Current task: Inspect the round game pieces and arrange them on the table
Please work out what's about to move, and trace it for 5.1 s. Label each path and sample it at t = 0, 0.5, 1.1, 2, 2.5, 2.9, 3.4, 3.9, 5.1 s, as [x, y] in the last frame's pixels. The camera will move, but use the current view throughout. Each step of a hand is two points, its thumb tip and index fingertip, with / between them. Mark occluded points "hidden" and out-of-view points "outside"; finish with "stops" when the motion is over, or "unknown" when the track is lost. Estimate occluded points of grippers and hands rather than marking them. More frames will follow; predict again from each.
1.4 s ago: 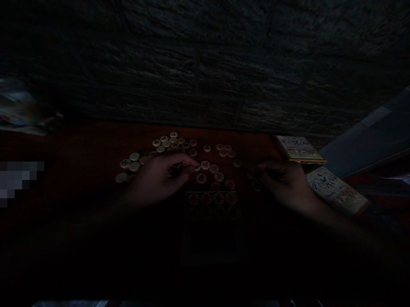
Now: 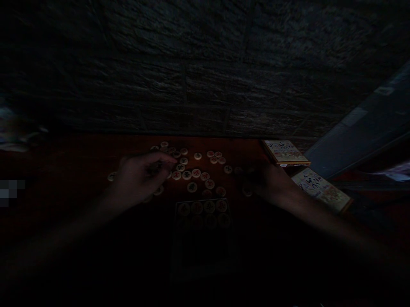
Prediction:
round wooden chess piece with red character: [244, 178] [245, 171] [219, 155] [207, 161] [205, 165] stops
left hand: [169, 166]/[176, 165] [171, 166]/[177, 166] [198, 159]/[203, 155] [208, 166]/[213, 156] [210, 164]/[212, 160] [210, 166]/[211, 161] [210, 169]/[213, 159] [207, 163]/[213, 161] [210, 164]/[214, 162]
right hand: [242, 180]/[243, 180] [241, 170]/[242, 169] [214, 156]/[214, 154] [210, 163]/[207, 166] [211, 165]/[207, 171] [212, 166]/[207, 171] [210, 164]/[208, 172] [211, 164]/[207, 173] [208, 164]/[210, 176]

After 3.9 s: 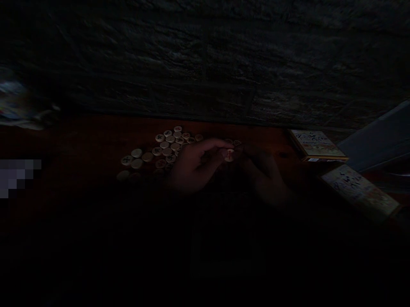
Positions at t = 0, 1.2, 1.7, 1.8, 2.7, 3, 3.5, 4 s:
left hand: [231, 152]/[237, 150] [233, 154]/[237, 151] [231, 161]/[236, 150] [232, 163]/[237, 151] [230, 159]/[239, 152] [233, 164]/[240, 152] [234, 162]/[239, 153] [233, 154]/[233, 150]
right hand: [234, 153]/[229, 163] [232, 153]/[231, 167] [231, 158]/[229, 165] [231, 158]/[230, 165] [230, 157]/[231, 168] [231, 155]/[232, 169] [231, 157]/[231, 168] [245, 154]/[243, 156]

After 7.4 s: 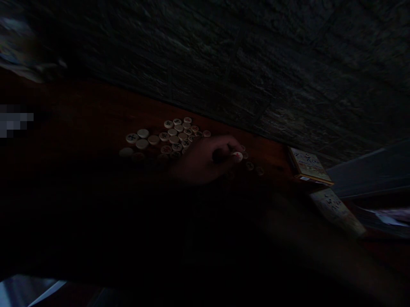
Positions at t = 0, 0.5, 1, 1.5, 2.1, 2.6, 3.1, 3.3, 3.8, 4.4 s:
left hand: [243, 158]/[242, 155] [241, 158]/[242, 155] [242, 158]/[241, 155] [242, 159]/[240, 155] [242, 158]/[241, 156] [240, 158]/[241, 155] [240, 154]/[238, 150] [241, 159]/[242, 154] [236, 169]/[248, 158] [235, 158]/[243, 158]

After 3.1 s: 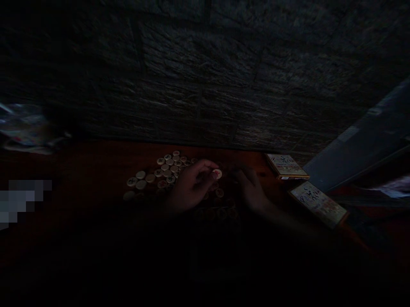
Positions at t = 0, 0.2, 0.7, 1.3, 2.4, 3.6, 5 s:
left hand: [221, 173]/[220, 170] [223, 177]/[223, 173] [221, 186]/[228, 175] [218, 177]/[225, 175] [220, 177]/[225, 173] [222, 177]/[225, 169] [226, 182]/[227, 172]
right hand: [231, 166]/[223, 171] [226, 176]/[221, 183] [221, 179]/[217, 186] [218, 185]/[214, 186] [220, 182]/[219, 187] [226, 175]/[217, 176] [223, 178]/[214, 176]

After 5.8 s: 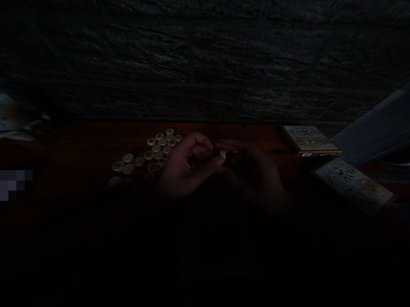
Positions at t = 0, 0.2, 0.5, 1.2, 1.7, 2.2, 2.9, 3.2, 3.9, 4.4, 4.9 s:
left hand: [225, 160]/[213, 152] [226, 161]/[212, 152] [226, 157]/[213, 153] [223, 162]/[214, 155] [222, 160]/[211, 157] [222, 161]/[212, 158] [224, 163]/[213, 156] [225, 156]/[217, 153] [228, 166]/[229, 153] [220, 153]/[225, 152] [226, 166]/[229, 155]
right hand: [221, 171]/[220, 144] [218, 168]/[217, 151] [218, 171]/[217, 151] [216, 172]/[217, 150] [216, 172]/[218, 150] [216, 173]/[219, 151] [217, 171]/[215, 154] [221, 167]/[213, 158] [219, 162]/[222, 164] [218, 166]/[221, 162] [219, 162]/[223, 165]

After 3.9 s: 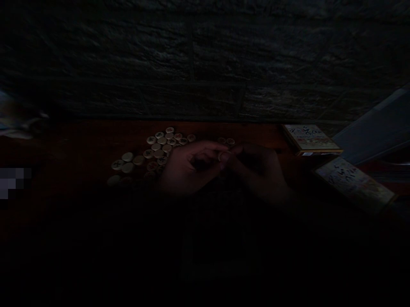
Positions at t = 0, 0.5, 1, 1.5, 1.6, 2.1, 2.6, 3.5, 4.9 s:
left hand: [229, 164]/[230, 152] [221, 151]/[226, 150] [227, 165]/[230, 153] [221, 153]/[225, 152] [220, 154]/[225, 154] [228, 163]/[228, 151] [224, 159]/[229, 148] [223, 152]/[227, 152] [221, 154]/[225, 141]
right hand: [220, 160]/[223, 163] [219, 164]/[222, 160] [220, 160]/[224, 164] [220, 164]/[221, 162] [219, 165]/[222, 161] [222, 157]/[221, 162] [222, 158]/[221, 159] [219, 162]/[221, 160] [220, 168]/[217, 150]

